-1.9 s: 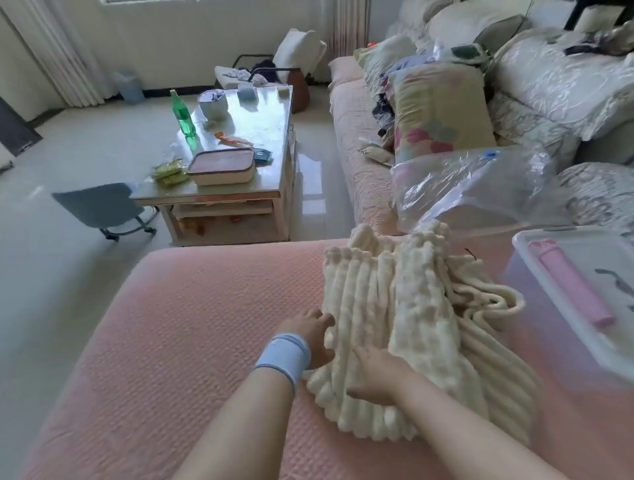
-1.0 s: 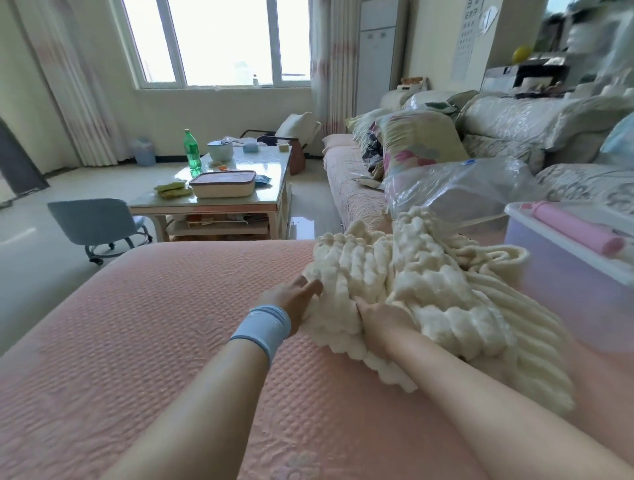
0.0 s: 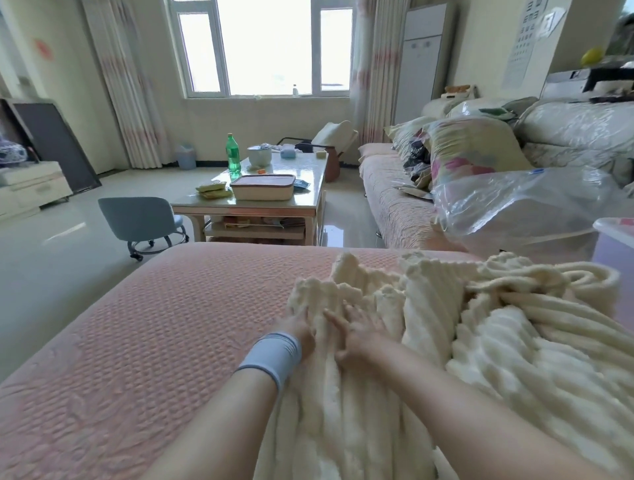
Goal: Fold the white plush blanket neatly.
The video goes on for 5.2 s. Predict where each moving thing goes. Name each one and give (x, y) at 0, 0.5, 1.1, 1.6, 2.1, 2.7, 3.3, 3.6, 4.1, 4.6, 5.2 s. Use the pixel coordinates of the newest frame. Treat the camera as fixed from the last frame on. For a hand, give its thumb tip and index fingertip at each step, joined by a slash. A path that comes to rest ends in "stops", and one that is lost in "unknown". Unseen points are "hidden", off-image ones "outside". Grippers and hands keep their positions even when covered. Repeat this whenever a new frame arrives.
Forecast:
white ribbed plush blanket: (446, 361) (409, 339) (360, 315) (255, 298) (276, 318) (276, 361) (251, 411) (252, 417) (271, 404) (333, 376) (377, 418)
left hand: (312, 331)/(304, 303) (315, 310)/(320, 303) (236, 267)/(246, 236) (134, 234)/(142, 202) (167, 320)/(163, 294) outside/(118, 419) outside (144, 413)/(167, 382) (457, 453)/(441, 423) (532, 398)/(503, 343) outside
right hand: (340, 352)/(327, 315) (342, 323)/(332, 281) (268, 272)/(250, 251) (202, 242)/(192, 219) (181, 318)/(188, 286) outside/(144, 405) outside (198, 434)/(195, 392) (521, 380)/(511, 362) (538, 406)/(517, 365) outside/(578, 449)

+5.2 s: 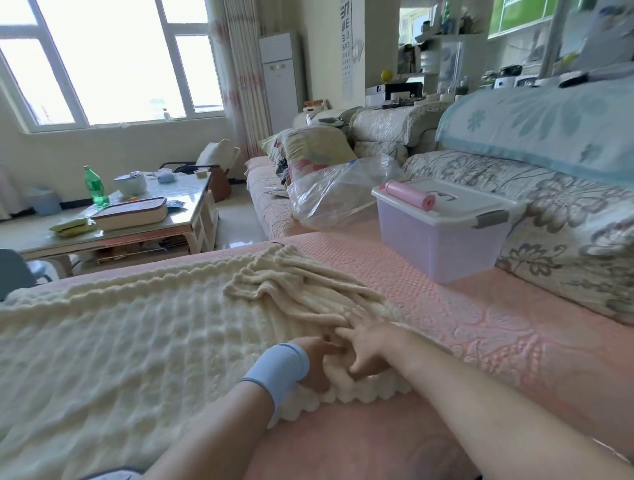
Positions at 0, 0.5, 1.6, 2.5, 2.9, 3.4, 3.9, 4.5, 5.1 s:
white ribbed plush blanket: (198, 346) (203, 345) (255, 312) (214, 334) (172, 354) (139, 374) (147, 372) (116, 392) (160, 405)
left hand: (327, 386)/(344, 348) (325, 321)/(332, 324) (271, 269)/(262, 264) (281, 303)/(273, 274) (260, 335)/(261, 305) (265, 409)/(280, 361) (248, 348)/(257, 336) (206, 359)/(221, 346) (245, 322)/(251, 304)
right hand: (350, 371)/(336, 324) (350, 291)/(343, 294) (292, 260)/(293, 259) (311, 263)/(308, 278) (331, 314)/(323, 312) (283, 394)/(285, 385) (273, 377)/(253, 348) (293, 343)/(296, 338) (381, 308)/(370, 311)

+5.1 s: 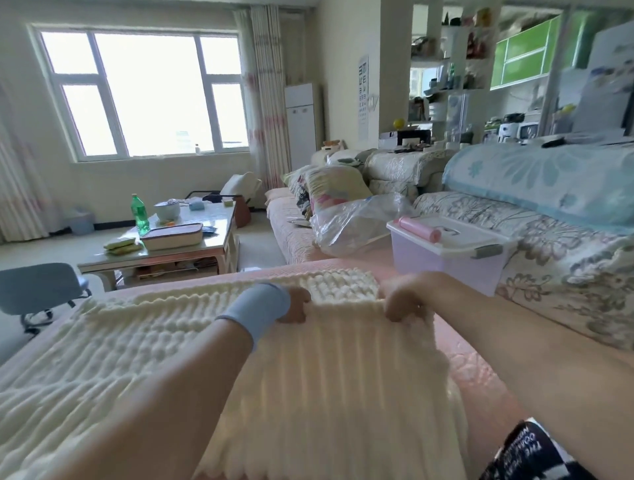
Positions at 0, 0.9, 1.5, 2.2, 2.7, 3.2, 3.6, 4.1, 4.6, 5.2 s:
white ribbed plush blanket: (243, 371) (258, 342) (277, 324) (294, 313) (289, 310) (270, 306) (262, 312) (267, 317) (254, 319) (237, 330)
left hand: (301, 317)/(302, 306) (311, 311)/(325, 305) (311, 288)/(327, 276) (311, 267)/(312, 263) (325, 276)/(314, 266) (344, 283)/(341, 276) (363, 330)/(356, 318) (347, 344)/(361, 324) (340, 321)/(332, 313) (310, 341)/(307, 317)
right hand: (400, 310)/(392, 313) (380, 309)/(374, 308) (363, 287)/(362, 275) (352, 263)/(344, 257) (346, 271)/(351, 264) (341, 283)/(342, 282) (383, 315)/(395, 305) (408, 329)/(411, 324) (352, 353)/(346, 328) (344, 322)/(336, 298)

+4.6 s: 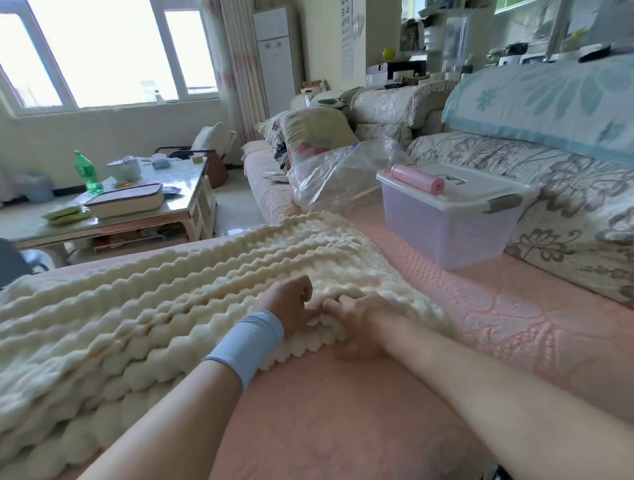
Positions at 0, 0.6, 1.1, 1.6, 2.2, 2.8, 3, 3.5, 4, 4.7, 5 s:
white ribbed plush blanket: (198, 312) (185, 321) (157, 323) (181, 342) (215, 333) (225, 327) (242, 318) (224, 332) (179, 343) (108, 357) (126, 346)
left hand: (317, 305)/(305, 297) (282, 328)/(278, 296) (280, 309)/(281, 306) (298, 382)/(294, 333) (297, 339)/(310, 332) (271, 313)/(262, 311) (270, 264)/(270, 259) (282, 283)/(281, 264) (86, 356)/(97, 338) outside outside
right hand: (333, 345)/(326, 312) (324, 302)/(313, 272) (352, 279)/(342, 274) (414, 381)/(380, 325) (415, 323)/(412, 332) (349, 295)/(334, 273) (353, 256)/(353, 253) (359, 295)/(344, 269) (162, 335)/(144, 327) (23, 324)/(59, 320) (72, 302)/(59, 280)

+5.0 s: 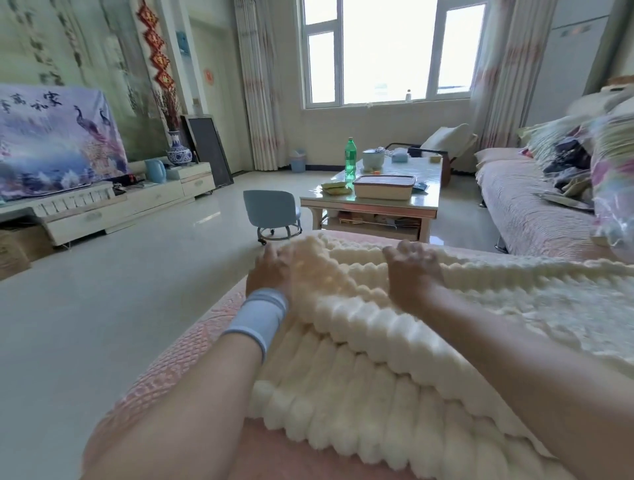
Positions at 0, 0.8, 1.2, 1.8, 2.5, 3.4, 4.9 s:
white ribbed plush blanket: (436, 346) (409, 336) (414, 342) (477, 431) (519, 451) (550, 446) (573, 375)
left hand: (283, 272)/(288, 252) (265, 366)/(274, 345) (253, 351)/(252, 349) (298, 474)/(315, 441) outside outside outside
right hand: (397, 278)/(389, 252) (330, 348)/(325, 327) (285, 407)/(307, 336) outside/(288, 468) outside outside outside

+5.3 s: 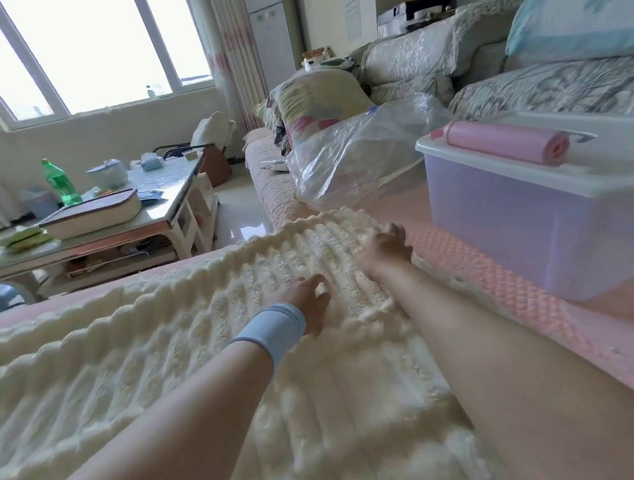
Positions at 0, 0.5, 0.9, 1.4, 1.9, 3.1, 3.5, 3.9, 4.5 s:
white ribbed plush blanket: (263, 361) (285, 367) (258, 405) outside outside outside outside outside outside
left hand: (326, 289)/(324, 276) (314, 276)/(277, 212) (318, 313)/(306, 287) outside/(255, 342) outside/(239, 450) outside outside outside outside
right hand: (368, 253)/(377, 229) (392, 274)/(382, 283) (349, 269)/(328, 229) (358, 419)/(351, 379) outside outside/(573, 412) outside outside outside

